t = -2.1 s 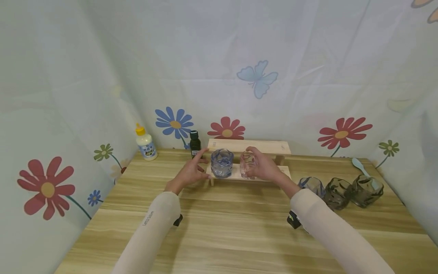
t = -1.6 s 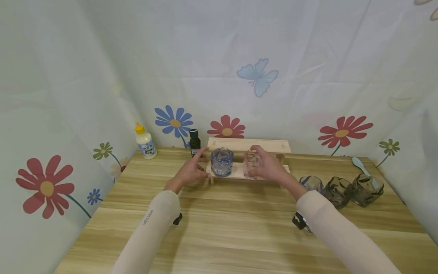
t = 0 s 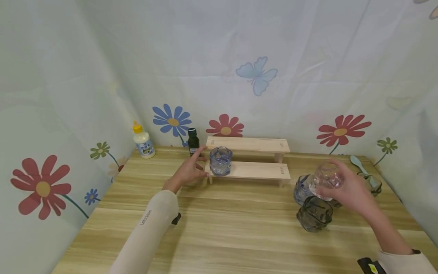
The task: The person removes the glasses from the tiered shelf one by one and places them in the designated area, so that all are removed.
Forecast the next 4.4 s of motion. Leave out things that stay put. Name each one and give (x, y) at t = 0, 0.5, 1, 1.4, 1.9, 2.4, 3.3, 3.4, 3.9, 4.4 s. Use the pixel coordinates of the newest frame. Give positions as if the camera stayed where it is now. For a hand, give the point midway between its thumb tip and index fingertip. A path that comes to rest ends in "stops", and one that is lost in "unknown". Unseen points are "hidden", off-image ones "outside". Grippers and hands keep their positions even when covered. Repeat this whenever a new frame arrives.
pink faceted glass: (326, 181) (345, 197) (351, 205) (346, 211) stops
right hand: (313, 174) (334, 188) (339, 197) (334, 203) (333, 207) (334, 205) (316, 172) (307, 167) (256, 157) (229, 158)

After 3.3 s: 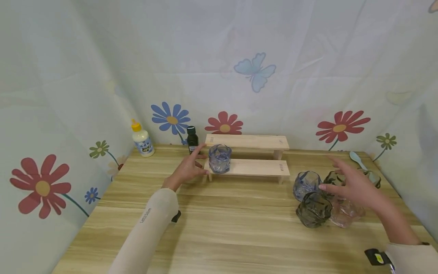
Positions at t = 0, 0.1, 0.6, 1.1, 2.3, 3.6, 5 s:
blue faceted glass: (220, 159) (220, 159) (220, 159) (220, 159) (219, 159) (239, 158) (339, 171)
right hand: (315, 169) (306, 163) (256, 154) (228, 156) (212, 156) (233, 154) (330, 164)

